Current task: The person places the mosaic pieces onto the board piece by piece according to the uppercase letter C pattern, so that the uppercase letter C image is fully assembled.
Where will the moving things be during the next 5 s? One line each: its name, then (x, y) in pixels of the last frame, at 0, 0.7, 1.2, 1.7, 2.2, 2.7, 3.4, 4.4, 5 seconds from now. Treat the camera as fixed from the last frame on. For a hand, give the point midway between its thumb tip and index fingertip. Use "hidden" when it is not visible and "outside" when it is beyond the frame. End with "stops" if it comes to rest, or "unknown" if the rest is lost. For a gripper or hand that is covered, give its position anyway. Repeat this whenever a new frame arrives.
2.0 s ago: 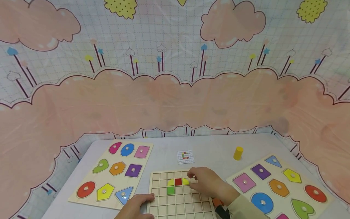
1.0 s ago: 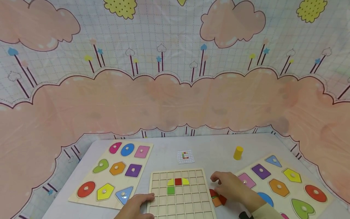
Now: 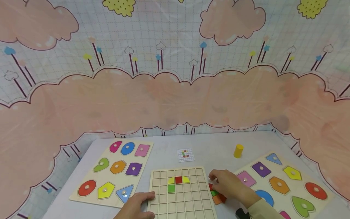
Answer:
green square mosaic tile: (214, 193) (214, 193) (214, 191) (214, 191) (213, 189) (213, 189) (213, 188) (197, 190) (185, 191)
right hand: (207, 183) (208, 182) (211, 187) (211, 187) (210, 186) (210, 187) (210, 186) (194, 189) (183, 190)

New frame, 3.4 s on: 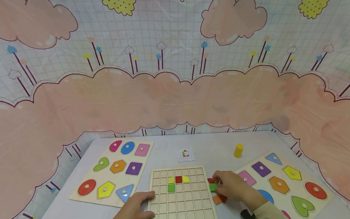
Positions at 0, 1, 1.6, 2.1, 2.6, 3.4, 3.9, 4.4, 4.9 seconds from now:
green square mosaic tile: (213, 187) (197, 190) (185, 191) (179, 192) (176, 193) (172, 196) stops
right hand: (210, 186) (194, 189) (183, 190) (178, 191) (174, 192) (170, 194) (169, 195) (169, 194) (172, 192)

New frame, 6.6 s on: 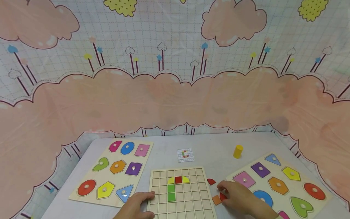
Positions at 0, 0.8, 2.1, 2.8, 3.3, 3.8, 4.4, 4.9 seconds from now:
red quarter-circle mosaic tile: (223, 197) (220, 193) (216, 190) (206, 191) (198, 193) (187, 195) (178, 199) (173, 202)
right hand: (215, 195) (216, 193) (213, 189) (203, 192) (194, 193) (184, 196) (174, 200) (171, 202)

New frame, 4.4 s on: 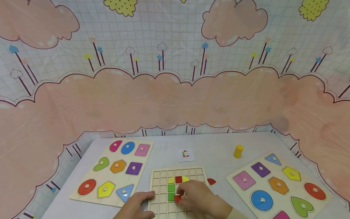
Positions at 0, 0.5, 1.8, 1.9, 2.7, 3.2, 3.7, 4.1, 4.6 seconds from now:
red quarter-circle mosaic tile: (178, 199) (173, 202) (173, 205) stops
right hand: (174, 200) (171, 202) (171, 205) (170, 205) (169, 204) (169, 204) (169, 204) (177, 199) (194, 193)

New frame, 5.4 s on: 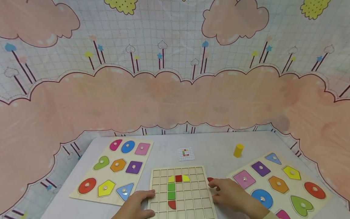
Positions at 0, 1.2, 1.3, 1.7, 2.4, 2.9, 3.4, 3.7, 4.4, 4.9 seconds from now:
orange square mosaic tile: hidden (215, 198) (216, 199) (215, 197) (215, 196) (214, 195) (211, 195) (207, 196) (196, 198) (189, 200)
right hand: (206, 193) (211, 196) (211, 196) (211, 196) (210, 195) (210, 194) (207, 194) (204, 195) (192, 198) (184, 199)

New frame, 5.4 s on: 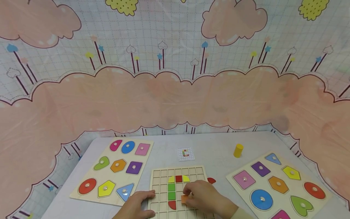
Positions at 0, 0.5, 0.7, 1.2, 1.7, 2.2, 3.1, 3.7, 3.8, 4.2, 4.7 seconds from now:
right hand: (180, 199) (178, 202) (177, 202) (177, 203) (177, 202) (177, 200) (199, 183) (204, 182) (205, 182) (206, 183) (207, 184)

